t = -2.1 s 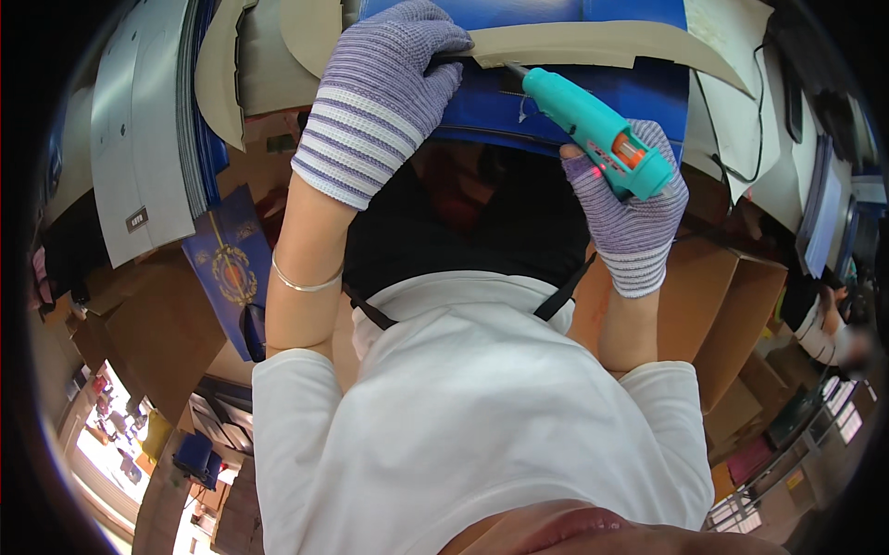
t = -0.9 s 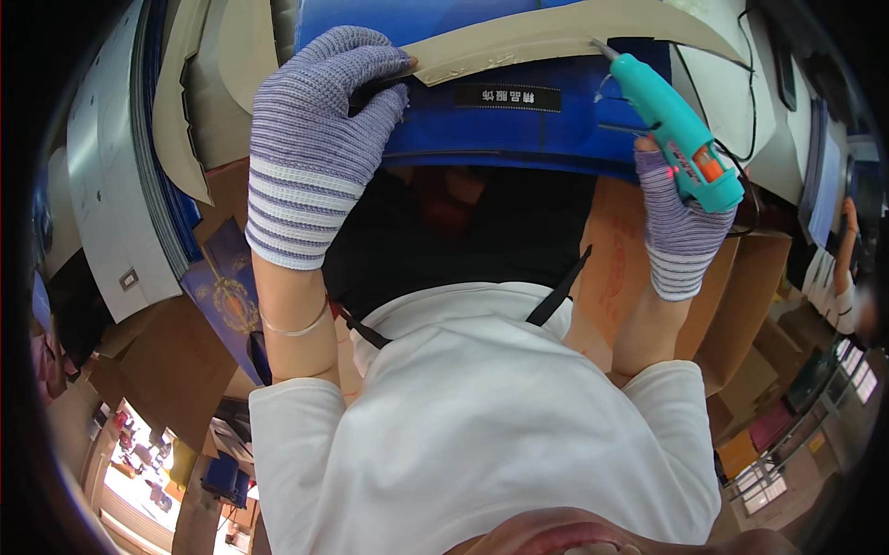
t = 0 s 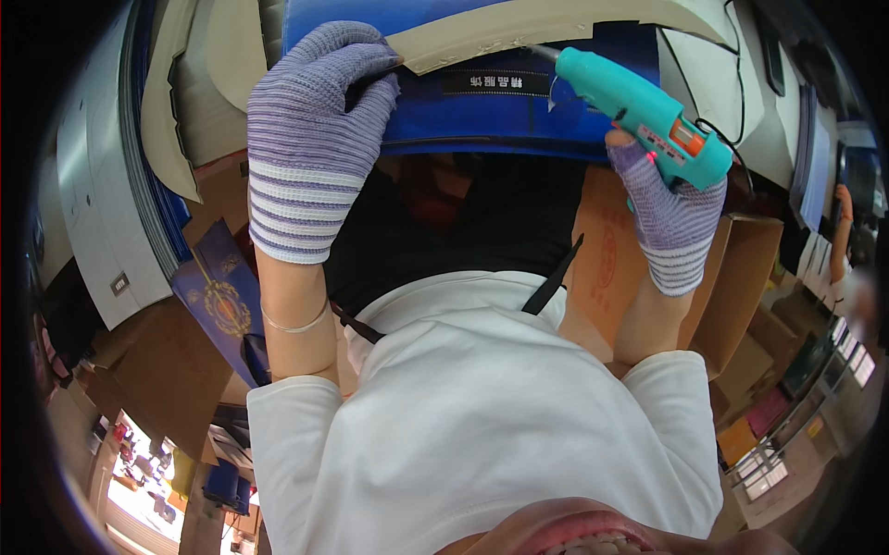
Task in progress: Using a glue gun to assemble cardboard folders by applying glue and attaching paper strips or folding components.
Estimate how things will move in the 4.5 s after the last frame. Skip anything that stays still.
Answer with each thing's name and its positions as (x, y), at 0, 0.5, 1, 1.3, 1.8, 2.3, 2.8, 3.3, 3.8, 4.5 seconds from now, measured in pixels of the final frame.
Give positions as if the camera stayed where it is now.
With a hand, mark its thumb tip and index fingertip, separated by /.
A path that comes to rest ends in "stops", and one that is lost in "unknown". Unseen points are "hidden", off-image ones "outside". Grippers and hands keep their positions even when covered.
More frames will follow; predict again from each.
teal hot glue gun: (639, 108) (696, 113) (686, 104) (776, 84) (745, 31) stops
curved collar strip, navy with tan back: (500, 28) (503, 27) (500, 26) outside (506, 59) (523, 199) (492, 130) (488, 132) (485, 130) (445, 131)
left hand: (389, 79)/(391, 53) (388, 78)/(391, 52) (386, 78)/(388, 52) (351, 62)/(350, 33) (363, 61)/(369, 5) (423, 218)/(437, 202) (374, 143)/(413, 119) (372, 145)/(408, 119) (384, 146)/(417, 117) (389, 153)/(409, 117)
right hand: (599, 144)/(632, 121) (653, 131)/(681, 105) (648, 120)/(670, 107) (750, 99)/(757, 104) (756, 77)/(766, 62) (613, 185)/(614, 179) (608, 134)/(583, 121) (588, 150)/(574, 122) (580, 147)/(551, 114) (522, 146)/(467, 124)

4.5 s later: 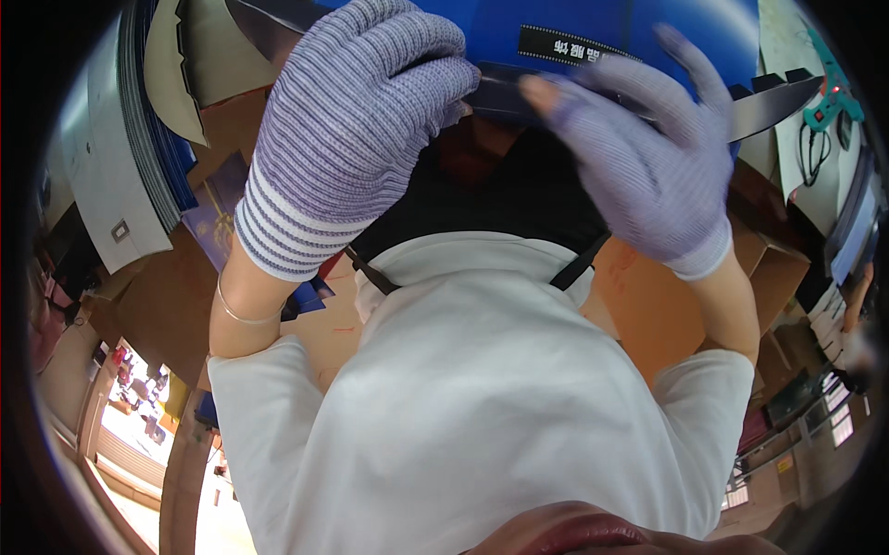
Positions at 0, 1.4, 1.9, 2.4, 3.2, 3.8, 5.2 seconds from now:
teal hot glue gun: hidden hidden hidden hidden hidden (751, 28) outside
curved collar strip, navy with tan back: (511, 94) (573, 98) (570, 96) (561, 83) (583, 118) (563, 113) (553, 105)
left hand: (438, 107)/(471, 70) (424, 7)/outside outside outside outside outside outside
right hand: (593, 129)/(541, 94) (724, 52)/(697, 8) (672, 2)/outside outside (847, 122)/(842, 113) (788, 78)/(773, 36) (648, 14)/outside

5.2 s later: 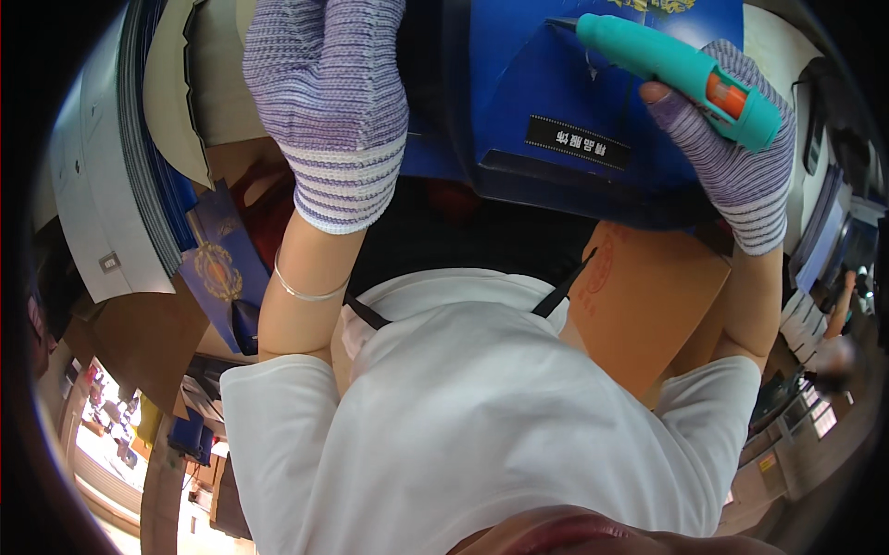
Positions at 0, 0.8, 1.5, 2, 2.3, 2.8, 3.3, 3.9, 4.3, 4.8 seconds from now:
teal hot glue gun: (674, 69) (649, 96) (707, 76) (721, 80) (688, 77) (720, 62) (704, 54) (738, 76) (734, 77) (715, 71)
curved collar strip, navy with tan back: (563, 189) (575, 188) (586, 187) (578, 191) (577, 191) (579, 192) (580, 197) (575, 198) (571, 205) (567, 203)
left hand: outside outside outside (485, 10)/outside (507, 20)/outside (487, 18)/outside (467, 20)/outside (526, 49)/(560, 22) (530, 56)/(568, 32) (535, 55)/(566, 33)
right hand: (644, 90)/(649, 50) (613, 122)/(635, 95) (662, 90)/(688, 86) (691, 87)/(694, 83) (642, 95)/(672, 85) (696, 91)/(710, 64) (654, 78)/(665, 35) (703, 98)/(723, 75) (701, 103)/(715, 72) (695, 101)/(710, 79)

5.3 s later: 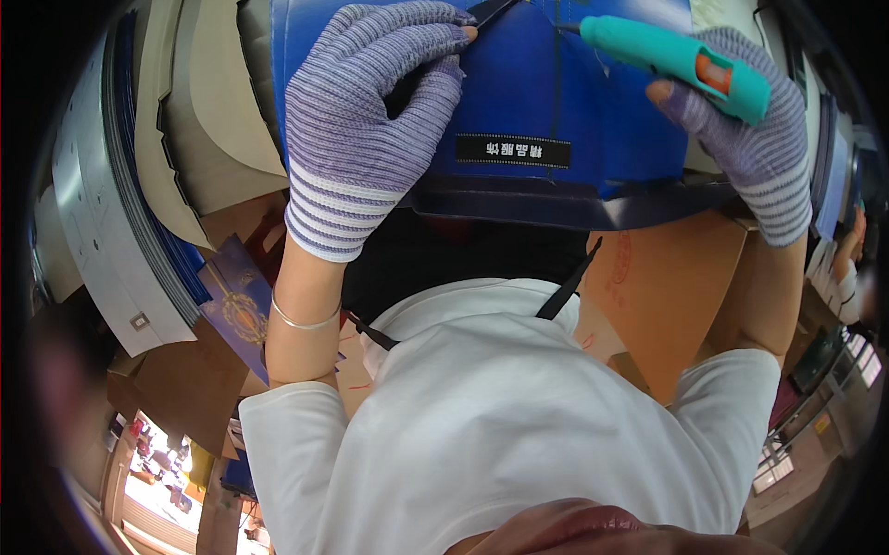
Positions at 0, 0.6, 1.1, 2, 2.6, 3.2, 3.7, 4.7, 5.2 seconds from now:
teal hot glue gun: (674, 61) (697, 107) (703, 116) (698, 189) (701, 67) (689, 58) (768, 39) stops
curved collar strip, navy with tan back: (511, 203) (509, 201) (508, 200) (507, 199) (507, 202) (513, 202) (518, 185) stops
left hand: (457, 53)/(496, 25) (450, 65)/(466, 30) (441, 68)/(455, 39) (443, 62)/(462, 31) (435, 58)/(469, 32) (444, 61)/(476, 32) (436, 47)/(458, 18) (447, 41)/(466, 10) (453, 51)/(481, 20)
right hand: (649, 89)/(669, 68) (683, 127)/(702, 118) (686, 144)/(709, 122) (679, 230)/(710, 180) (676, 112)/(707, 87) (670, 89)/(696, 75) (755, 32)/(753, 25) (688, 128)/(686, 60) (610, 93)/(615, 38)

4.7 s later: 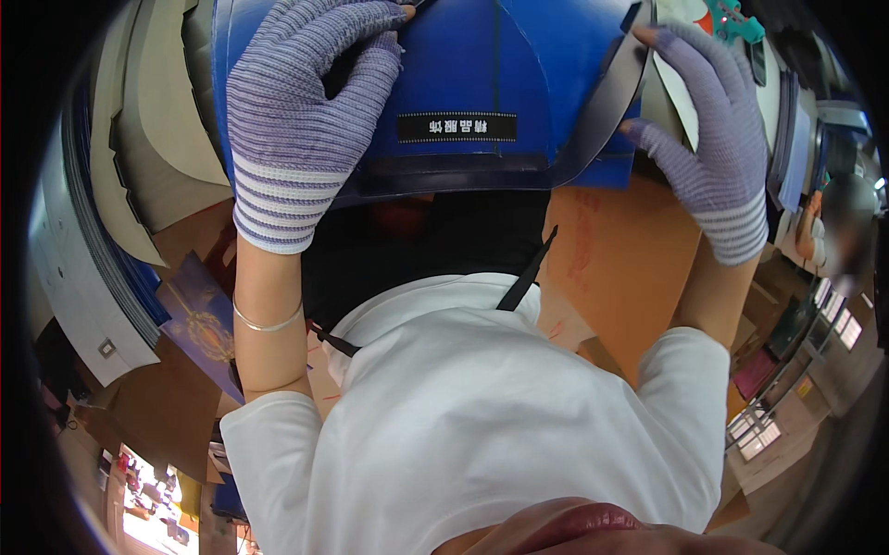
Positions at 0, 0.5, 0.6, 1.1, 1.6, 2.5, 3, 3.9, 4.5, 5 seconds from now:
curved collar strip, navy with tan back: (458, 175) (460, 185) (459, 185) (460, 185) (457, 187) (469, 188) (462, 154) (468, 211) (481, 199) (398, 257)
blue cardboard sheet with gold emblem: (458, 42) (458, 42) (458, 42) (458, 42) (458, 42) (458, 42) (458, 42) (458, 42) outside (158, 503)
left hand: (380, 35)/(399, 2) (387, 45)/(414, 11) (385, 44)/(412, 11) (385, 44)/(408, 10) (390, 44)/(414, 10) (429, 22)/outside (398, 41)/(414, 12) (406, 71)/(420, 38) (351, 110)/(328, 76) (140, 340)/(104, 286)
right hand: (637, 106)/(632, 37) (552, 76)/(555, 20) (556, 75)/(553, 18) (559, 80)/(543, 22) (508, 18)/outside (502, 3)/outside outside (520, 65)/(500, 27) (660, 52)/(665, 40) (703, 94)/(700, 17)

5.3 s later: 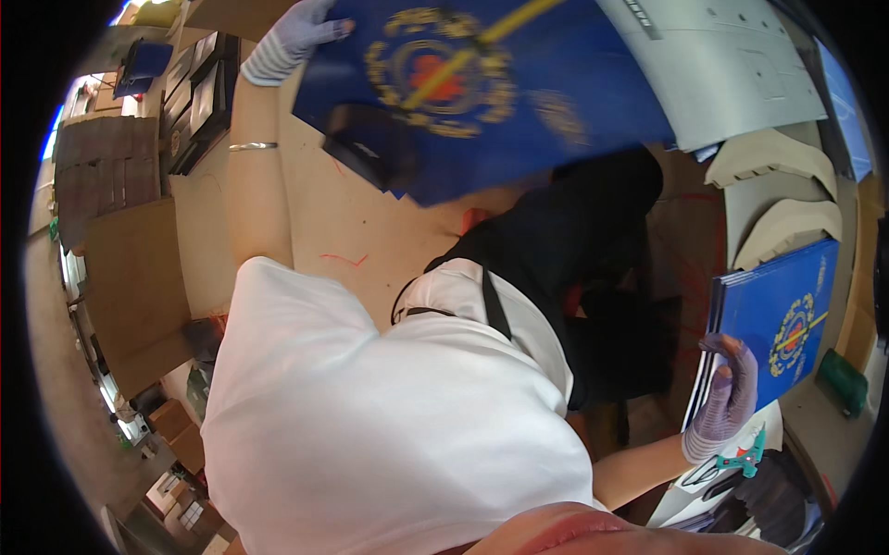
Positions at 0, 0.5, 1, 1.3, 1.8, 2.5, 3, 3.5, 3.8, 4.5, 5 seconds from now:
teal hot glue gun: (747, 458) (747, 458) (747, 458) (747, 458) (747, 458) (747, 458) (747, 458) (736, 462) (738, 455) (745, 445) (743, 491)
curved collar strip, navy with tan back: (356, 161) (342, 111) (368, 124) (383, 132) (383, 132) (383, 132) (383, 132) (383, 132) (383, 132) (383, 132) hidden
blue cardboard sheet with gold emblem: (472, 90) (429, 85) (446, 93) (440, 110) stops
long translucent glue stick: hidden hidden hidden hidden hidden hidden hidden (718, 526) (705, 535) (712, 498) (695, 541)
curved collar strip, navy with tan back: (785, 219) (785, 219) (785, 219) (785, 219) (785, 219) (785, 219) (785, 219) (785, 219) (785, 219) (785, 219) (822, 234)
left hand: (346, 34)/(362, 6) (390, 36)/(397, 34) (519, 55)/(520, 46) (506, 68)/(509, 59) (635, 293)/(662, 305) (724, 429)/(734, 448) (737, 447)/(742, 462) (748, 465)/(750, 466) (750, 454)/(749, 458) (770, 436)/(775, 443) (797, 198)/(791, 177)
right hand: (724, 368)/(727, 339) (610, 284)/(610, 262) (617, 298)/(618, 279) (622, 312)/(626, 297) (731, 468)/(722, 465) (791, 436)/(792, 430) (771, 463)/(767, 468) (731, 500)/(738, 494) (729, 503)/(735, 497) (735, 441)/(738, 440) (733, 487)/(732, 481)

